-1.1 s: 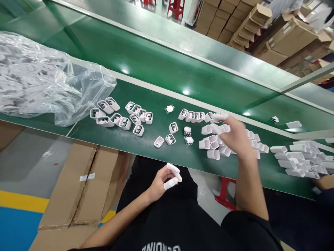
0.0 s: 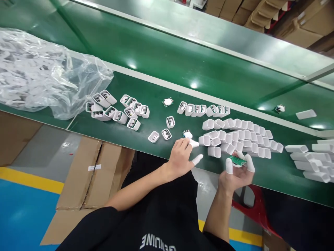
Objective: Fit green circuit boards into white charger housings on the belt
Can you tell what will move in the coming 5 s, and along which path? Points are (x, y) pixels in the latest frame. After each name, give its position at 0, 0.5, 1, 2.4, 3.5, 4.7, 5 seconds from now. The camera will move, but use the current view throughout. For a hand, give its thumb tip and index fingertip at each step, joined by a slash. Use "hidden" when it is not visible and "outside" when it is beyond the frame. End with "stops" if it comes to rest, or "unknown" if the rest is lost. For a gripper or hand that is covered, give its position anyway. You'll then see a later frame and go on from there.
green circuit board: (237, 161) (239, 164) (210, 152) (196, 155) (194, 151) (203, 154) (197, 153)
white charger housing: (205, 140) (197, 152) (186, 156) (191, 150) stops
left hand: (200, 154)/(198, 147) (198, 157)/(196, 148) (198, 162)/(191, 155) (193, 158)/(198, 143) (191, 158)/(197, 143) (193, 157)/(197, 145) (194, 158)/(198, 145)
right hand: (227, 157)/(248, 154) (227, 162)/(253, 156) (214, 152)/(209, 138) (191, 162)/(204, 152) (189, 160)/(202, 149) (197, 161)/(209, 149) (191, 159)/(202, 148)

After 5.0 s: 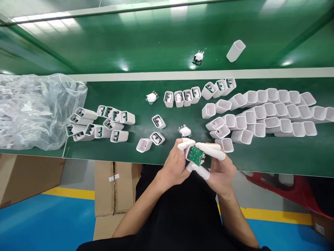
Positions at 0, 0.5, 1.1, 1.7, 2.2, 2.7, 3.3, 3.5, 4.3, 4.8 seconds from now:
green circuit board: (197, 155) (194, 157) (192, 154) (188, 151) hidden hidden hidden hidden hidden hidden
white charger housing: (189, 153) (189, 153) (188, 152) (188, 152) (191, 177) (142, 167) (146, 158) (148, 159) (150, 158) (158, 153)
left hand: (196, 160)/(196, 143) (195, 160)/(195, 142) (193, 158)/(195, 143) (194, 158)/(194, 148) (194, 204)/(185, 160) (148, 186)/(145, 156) (142, 171)/(147, 152) (143, 173)/(150, 153) (148, 171)/(149, 155) (160, 165)/(158, 147)
right hand: (192, 163)/(201, 149) (190, 165)/(199, 150) (188, 160)/(195, 146) (193, 162)/(187, 153) (187, 192)/(194, 161) (134, 176)/(145, 155) (142, 156)/(148, 150) (144, 158)/(151, 151) (143, 156)/(154, 155) (156, 152)/(159, 149)

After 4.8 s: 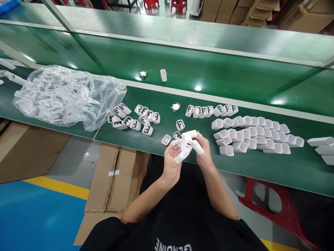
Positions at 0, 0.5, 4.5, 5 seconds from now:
right hand: (190, 140)/(185, 141) (194, 144)/(192, 139) unknown

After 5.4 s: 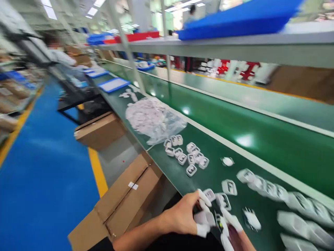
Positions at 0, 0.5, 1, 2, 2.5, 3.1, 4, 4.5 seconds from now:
green circuit board: hidden (251, 242) outside outside outside outside outside outside
white charger housing: (205, 220) (211, 222) (227, 232) outside outside outside stops
left hand: (209, 239)/(206, 208) (212, 211)/(215, 212) unknown

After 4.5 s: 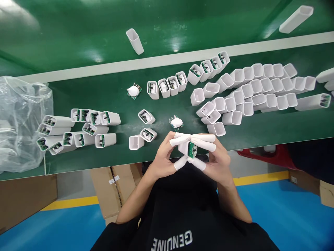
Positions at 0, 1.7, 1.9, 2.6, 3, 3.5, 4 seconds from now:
white charger housing: (184, 147) (208, 192) (215, 185) (201, 166) (174, 162) (164, 160) (177, 174)
right hand: (189, 158)/(195, 140) (206, 219)/(215, 177) (215, 230)/(235, 185) (233, 221)/(202, 152) (189, 171)/(184, 149) (158, 163)/(180, 152) (175, 177)/(189, 170)

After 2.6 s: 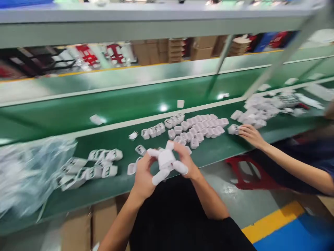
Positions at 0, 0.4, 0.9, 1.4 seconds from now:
white charger housing: (166, 160) (154, 159) (151, 166) (161, 180)
left hand: (170, 173)/(162, 162) (154, 160)/(150, 162) (151, 171)/(148, 165) (125, 160)/(119, 148)
right hand: (172, 168)/(168, 156) (157, 155)/(161, 158) (148, 163)/(161, 164) (159, 180)/(168, 177)

